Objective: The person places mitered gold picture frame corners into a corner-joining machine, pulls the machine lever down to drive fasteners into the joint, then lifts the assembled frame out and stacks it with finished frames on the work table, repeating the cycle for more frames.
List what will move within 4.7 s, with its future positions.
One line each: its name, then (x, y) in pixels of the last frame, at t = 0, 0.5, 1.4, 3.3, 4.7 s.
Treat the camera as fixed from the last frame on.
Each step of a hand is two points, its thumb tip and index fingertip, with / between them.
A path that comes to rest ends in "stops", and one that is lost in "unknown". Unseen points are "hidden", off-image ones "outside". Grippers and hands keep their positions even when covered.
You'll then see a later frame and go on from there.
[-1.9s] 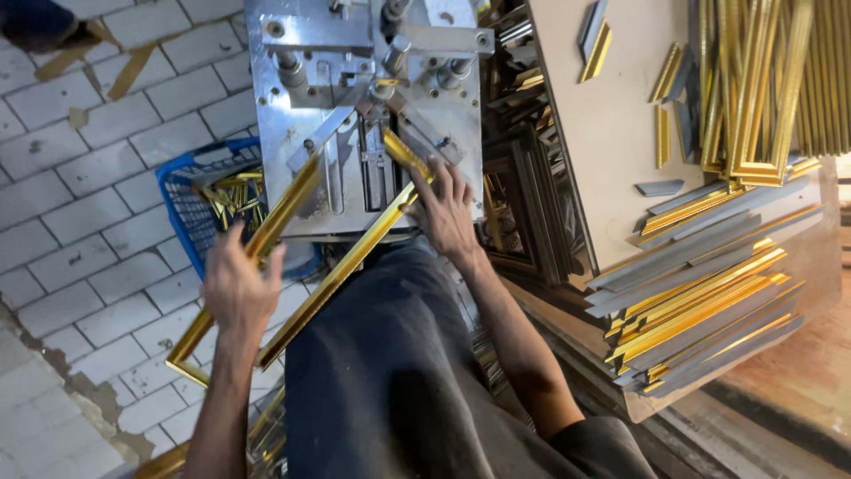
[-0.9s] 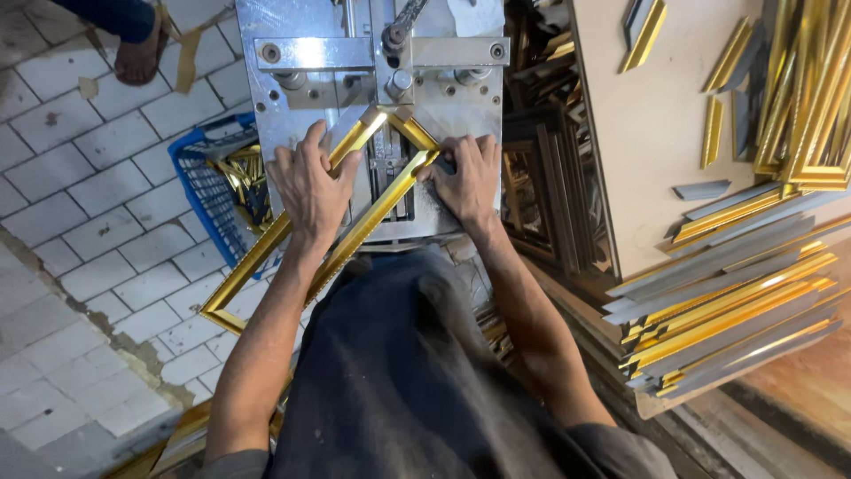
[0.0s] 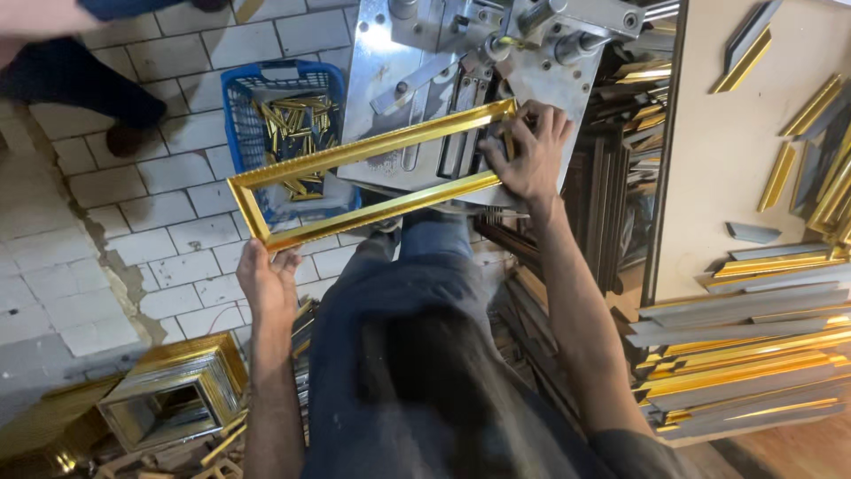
gold rectangular picture frame: (379, 173) (195, 214) (380, 169) outside hidden
left hand: (258, 238)/(256, 234) (222, 108)/(221, 85) (437, 113)/(432, 86) (389, 165)/(380, 143) (412, 150)/(402, 131)
right hand: (484, 146)/(507, 129) (516, 141)/(532, 101) (485, 148)/(510, 113) (816, 164)/(845, 156) (731, 156)/(743, 139)

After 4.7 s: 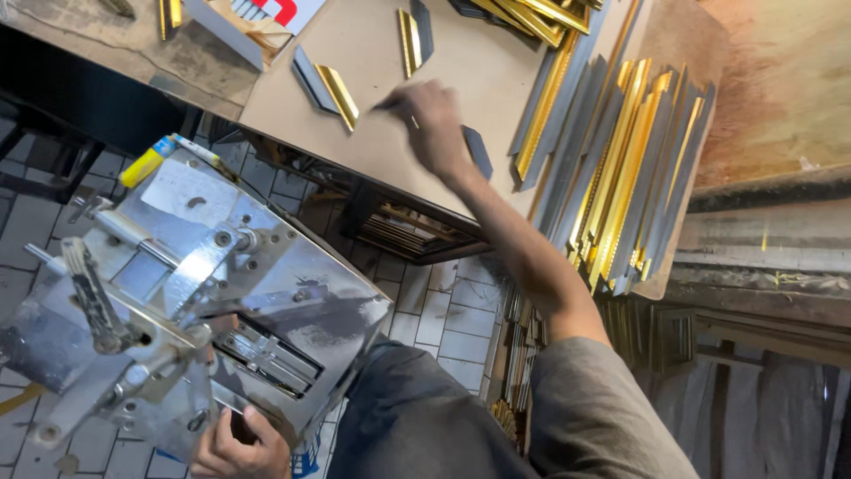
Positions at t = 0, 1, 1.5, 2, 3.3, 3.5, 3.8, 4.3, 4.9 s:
short gold molding piece: (390, 104) (299, 405) (221, 394) (190, 374) (322, 106) hidden hidden hidden hidden
long gold molding strip: hidden (593, 145) (363, 317) (326, 306) (411, 138) (468, 90) (459, 109) stops
short gold molding piece: (409, 119) (409, 119) (409, 119) (409, 119) (409, 119) (409, 119) (398, 115) (273, 392) (255, 400)
left hand: (250, 398)/(225, 406) (290, 405)/(288, 400) (248, 385)/(233, 381) (237, 353)/(210, 362) (205, 412)/(174, 410) (211, 414)/(179, 406) (203, 422)/(175, 426) (260, 376)/(269, 368) (266, 419)/(248, 406)
right hand: (397, 122)/(385, 111) (565, 147)/(586, 136) (437, 309)/(415, 294) (293, 303)/(272, 293) (490, 223)/(476, 201) (489, 147)/(492, 120) (398, 131)/(413, 130) (505, 199)/(516, 179) (562, 224)/(588, 193)

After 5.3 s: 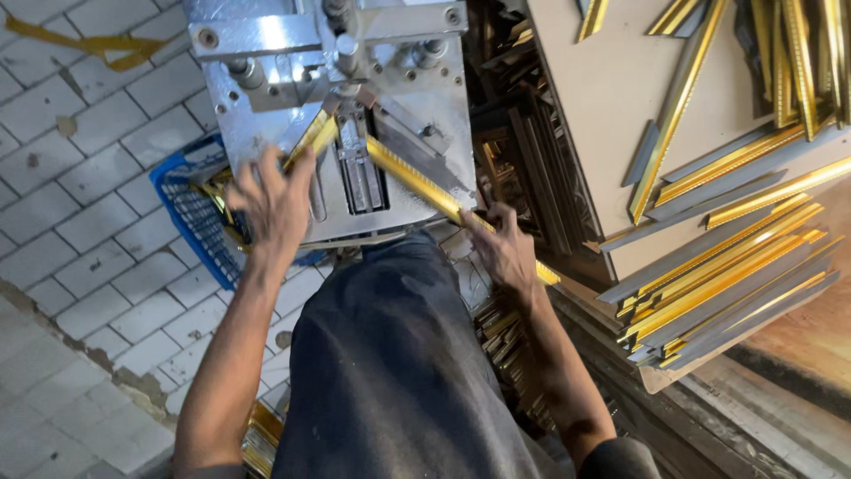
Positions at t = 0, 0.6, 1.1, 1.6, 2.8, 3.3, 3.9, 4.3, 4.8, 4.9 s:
short gold molding piece: hidden hidden outside hidden (410, 147) (392, 136) (379, 118) (381, 120) (402, 144) (404, 143)
long gold molding strip: (678, 106) (678, 106) (678, 106) (678, 106) (371, 246) (347, 268) (342, 223) (339, 223) (317, 257) (318, 252)
short gold molding piece: (311, 140) (323, 129) (326, 124) (269, 291) (177, 386) (200, 339) (208, 326) (203, 320) (184, 313) (183, 306)
long gold molding strip: (452, 208) (448, 177) (457, 177) (381, 255) (294, 315) (261, 217) (270, 210) (267, 213) (282, 198) (283, 198)
left hand: (312, 173)/(314, 159) (332, 155)/(306, 139) (328, 150)/(310, 130) (398, 244)/(416, 224) (318, 298)/(298, 306) (296, 204)/(295, 176) (327, 161)/(316, 143) (327, 156)/(317, 143) (235, 318)/(199, 326) (219, 319)/(227, 308)
right hand: (467, 236)/(463, 214) (397, 147)/(399, 131) (392, 143)/(392, 126) (444, 258)/(453, 235) (404, 212)/(426, 162) (409, 182)/(400, 163) (401, 154)/(409, 140) (399, 153)/(414, 122) (383, 177)/(403, 148) (382, 176)/(401, 136)

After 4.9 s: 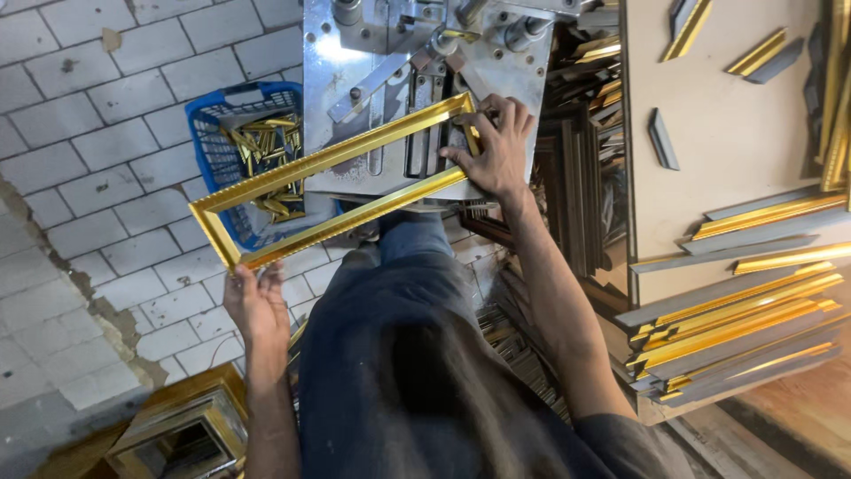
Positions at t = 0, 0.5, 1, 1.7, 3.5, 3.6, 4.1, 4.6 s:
short gold molding piece: (472, 125) (245, 228) (250, 291) (244, 258) hidden hidden hidden hidden
long gold molding strip: (356, 216) (163, 79) (322, 181) (323, 157) hidden hidden hidden hidden
short gold molding piece: (215, 236) (328, 176) (440, 116) (452, 96) hidden hidden hidden hidden
long gold molding strip: (332, 154) (358, 186) (385, 220) (390, 187) hidden hidden hidden hidden
short gold molding piece: (662, 140) (662, 140) (662, 140) (662, 140) hidden (482, 174) (371, 156) (407, 115)
long gold molding strip: hidden hidden hidden hidden (756, 273) (756, 273) (720, 270) (521, 227)
left hand: (237, 261)/(244, 254) (189, 127)/(180, 85) (374, 144)/(373, 114) (389, 110)/(369, 72) (426, 177)/(425, 139) (444, 162)/(462, 161) (364, 166)/(349, 150) (384, 150)/(380, 128)
right hand: (437, 155)/(464, 121) (472, 135)/(483, 96) (445, 144)/(462, 118) (449, 142)/(464, 106) (550, 187)/(556, 171) (465, 199)/(479, 187) (683, 255)/(717, 274) (540, 269)/(527, 247)

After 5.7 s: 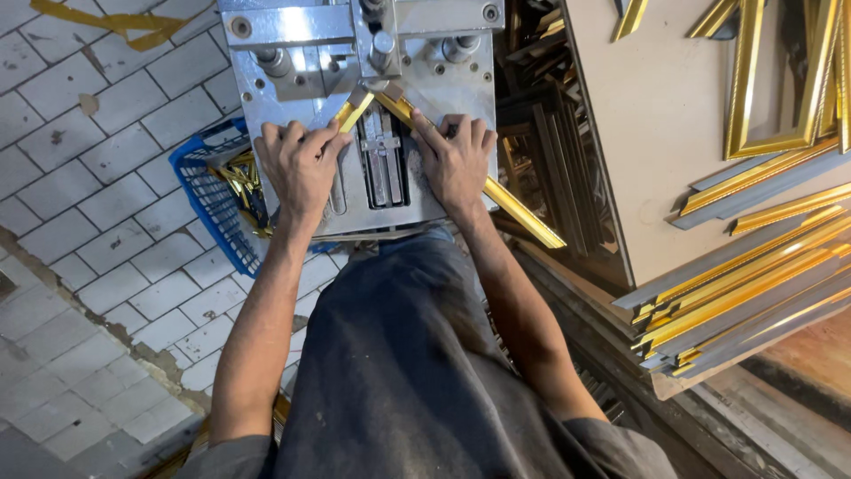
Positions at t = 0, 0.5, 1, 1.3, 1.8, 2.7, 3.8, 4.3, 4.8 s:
short gold molding piece: (350, 113) (350, 119) (347, 114) (548, 39) outside stops
long gold molding strip: (468, 170) (475, 175) (469, 173) (590, 137) (695, 108) stops
left hand: (351, 140)/(336, 128) (354, 141)/(330, 125) (342, 146)/(332, 135) (330, 147)/(314, 124) (332, 150)/(316, 127) (330, 140)/(315, 122) (327, 140)/(310, 119) (373, 172)/(365, 155) (395, 187)/(372, 139)
right hand: (416, 135)/(414, 111) (417, 136)/(431, 131) (450, 191)/(463, 145) (606, 225)/(612, 207) (435, 126)/(432, 105) outside (445, 71)/(436, 82) (408, 147)/(407, 134) (393, 144)/(396, 130)

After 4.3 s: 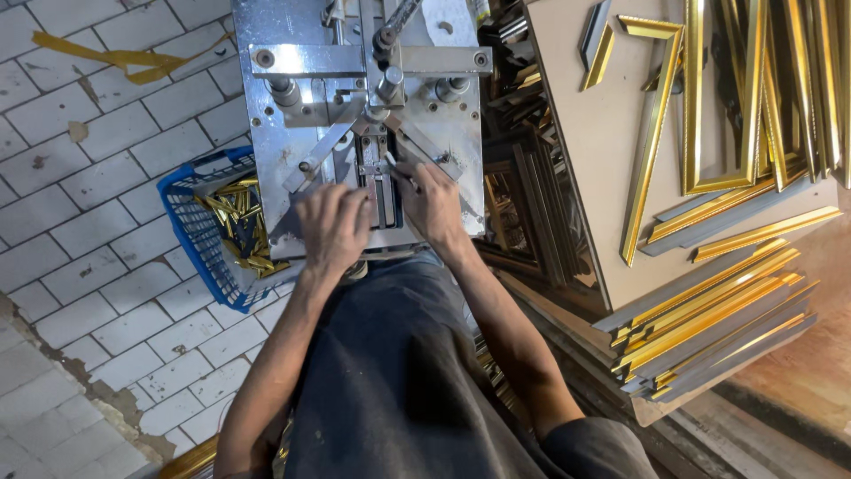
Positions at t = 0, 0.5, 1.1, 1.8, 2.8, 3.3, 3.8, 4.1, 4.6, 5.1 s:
short gold molding piece: (598, 59) (598, 59) (598, 59) (598, 59) (425, 168) (339, 221) (343, 176) (348, 145) (345, 152) (344, 155)
long gold molding strip: hidden hidden hidden hidden (712, 314) (683, 294) (533, 263) (463, 218) (460, 205) (469, 206)
left hand: (366, 200)/(360, 184) (387, 215)/(366, 170) (374, 207)/(367, 195) (369, 203)/(365, 190) (376, 204)/(382, 194) (332, 234)/(328, 227) (333, 206)/(329, 195) (348, 166)/(335, 152) (347, 172)/(331, 163) (346, 168)/(329, 166)
right hand: (401, 177)/(401, 165) (386, 175)/(389, 162) (382, 189)/(378, 165) (394, 182)/(394, 157) (506, 259)/(512, 247) (671, 287)/(692, 292) (533, 283)/(535, 262) (452, 223)/(449, 202) (415, 182)/(419, 165) (420, 180)/(415, 157)

